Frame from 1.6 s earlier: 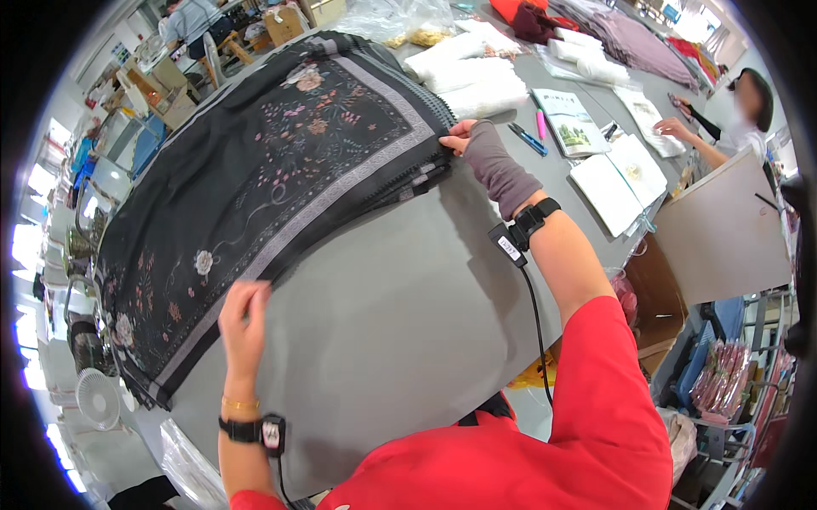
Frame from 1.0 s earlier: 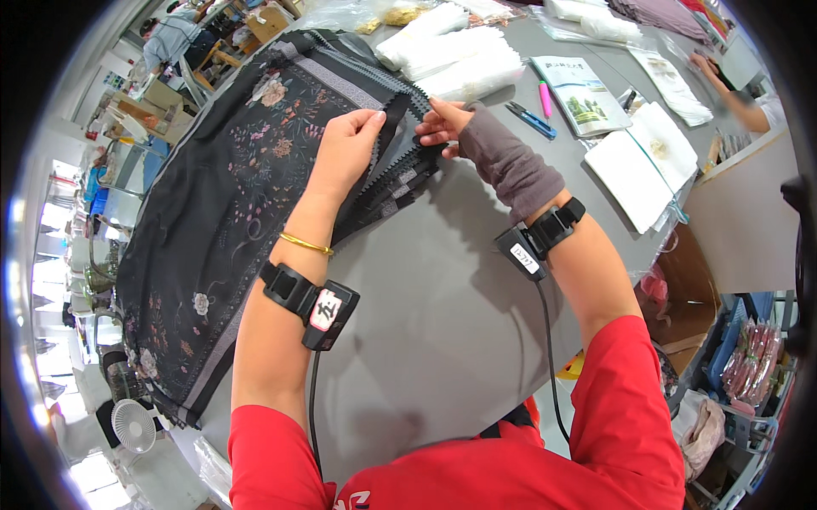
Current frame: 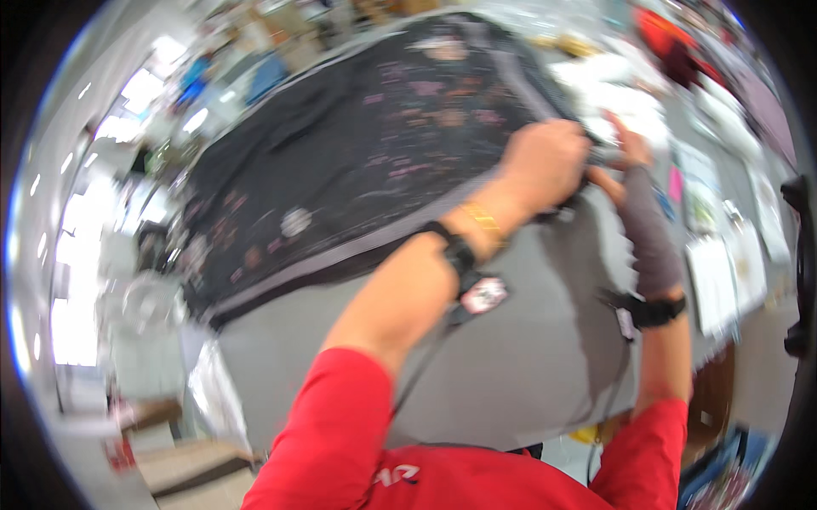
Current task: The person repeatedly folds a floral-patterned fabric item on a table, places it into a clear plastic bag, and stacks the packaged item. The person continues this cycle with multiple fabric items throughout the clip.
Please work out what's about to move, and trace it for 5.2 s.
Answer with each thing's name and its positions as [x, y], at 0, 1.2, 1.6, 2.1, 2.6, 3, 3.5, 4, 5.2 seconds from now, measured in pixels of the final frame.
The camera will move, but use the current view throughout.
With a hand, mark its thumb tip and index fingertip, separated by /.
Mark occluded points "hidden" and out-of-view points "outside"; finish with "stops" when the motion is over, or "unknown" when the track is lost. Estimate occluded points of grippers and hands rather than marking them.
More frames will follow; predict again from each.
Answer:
black floral scarf: [357, 153] [255, 212] [241, 207] [244, 201] [211, 196] [191, 158] [189, 294] [214, 404] [226, 288]
left hand: [574, 161]/[576, 156] [216, 262]/[215, 260] [253, 263]/[244, 257] [265, 260]/[261, 256] [245, 262]/[240, 264] [346, 265]/[322, 233] [137, 376]/[132, 375] [102, 448]/[102, 457] unknown
right hand: [596, 169]/[598, 122] [424, 88]/[400, 81] [290, 230]/[278, 230] [297, 237]/[278, 239] [246, 235]/[229, 241] unknown

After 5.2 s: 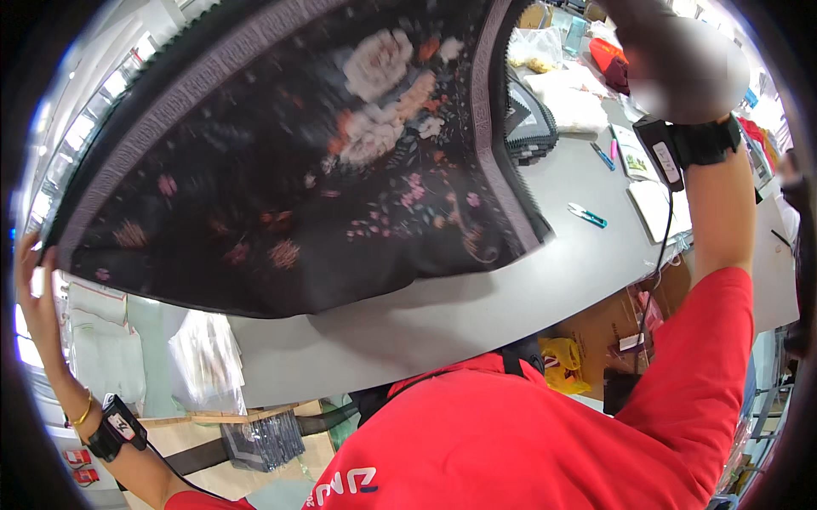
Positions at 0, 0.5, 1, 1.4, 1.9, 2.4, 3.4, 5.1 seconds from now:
black floral scarf: [300, 172] [233, 192] [143, 275] [338, 277] [374, 284] [388, 303] [392, 266] [407, 248]
right hand: [630, 28]/[619, 23] [249, 25]/[251, 24] [315, 65]/[309, 70] [436, 126]/[426, 124] [488, 335]/[473, 330] [559, 283]/[552, 294] [498, 198]/[496, 197] [481, 226]/[504, 206]

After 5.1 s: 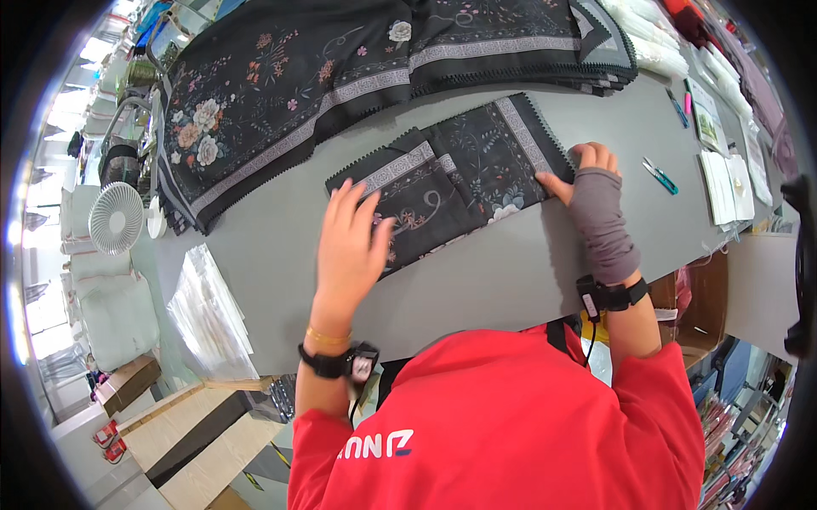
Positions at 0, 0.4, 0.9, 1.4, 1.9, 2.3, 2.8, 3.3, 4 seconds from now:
black floral scarf: [447, 185] [392, 190] [382, 213] [441, 187] [428, 193] [439, 201] [439, 201] [439, 195] [452, 245]
clear plastic bag: hidden hidden hidden [211, 311] [208, 314] [377, 334] [428, 339] [314, 198] [357, 224]
left hand: [409, 244]/[384, 192] [336, 204]/[358, 203] [348, 211]/[354, 202] [244, 328]/[241, 331] [238, 336]/[231, 331] [360, 318]/[363, 313] [404, 374]/[408, 352] [402, 240]/[366, 211] [404, 266]/[397, 221]
right hand: [541, 161]/[571, 141] [405, 208]/[406, 193] [391, 204]/[379, 163] [443, 208]/[421, 156] [412, 231]/[397, 210] [381, 328]/[372, 317] [482, 349]/[478, 340] [422, 233]/[381, 187] [425, 259]/[402, 232]

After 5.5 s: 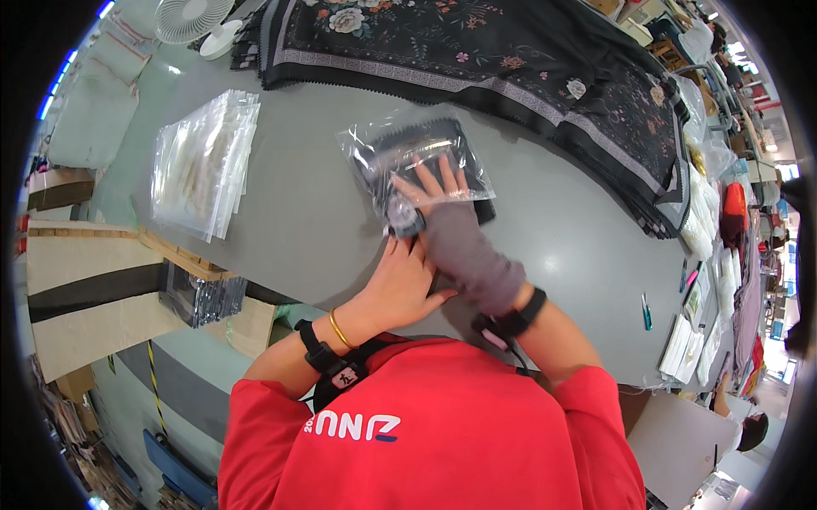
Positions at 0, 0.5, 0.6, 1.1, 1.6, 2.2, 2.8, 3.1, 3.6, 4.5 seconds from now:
black floral scarf: [419, 172] [420, 181] [414, 183] [408, 168] [410, 185] [402, 188] [409, 204] [387, 205] [206, 342] [207, 288]
clear plastic bag: [415, 166] [422, 181] [418, 184] [413, 175] [410, 188] [400, 189] [411, 204] [392, 205] [211, 341] [206, 288]
left hand: [448, 293]/[438, 240] [442, 305]/[441, 259] [441, 303]/[443, 253] [406, 233]/[408, 208] [426, 229]/[438, 171] [383, 277]/[393, 265] [387, 290]/[377, 286] [377, 293]/[370, 291] [197, 376]/[198, 345] [163, 273]/[183, 268]
right hand: [415, 226]/[393, 174] [404, 235]/[395, 186] [423, 244]/[415, 202] [384, 175]/[409, 123] [393, 257]/[436, 186] [450, 225]/[471, 173] [491, 238]/[490, 229] [413, 239]/[385, 219] [335, 320]/[298, 309] [595, 226]/[594, 227]

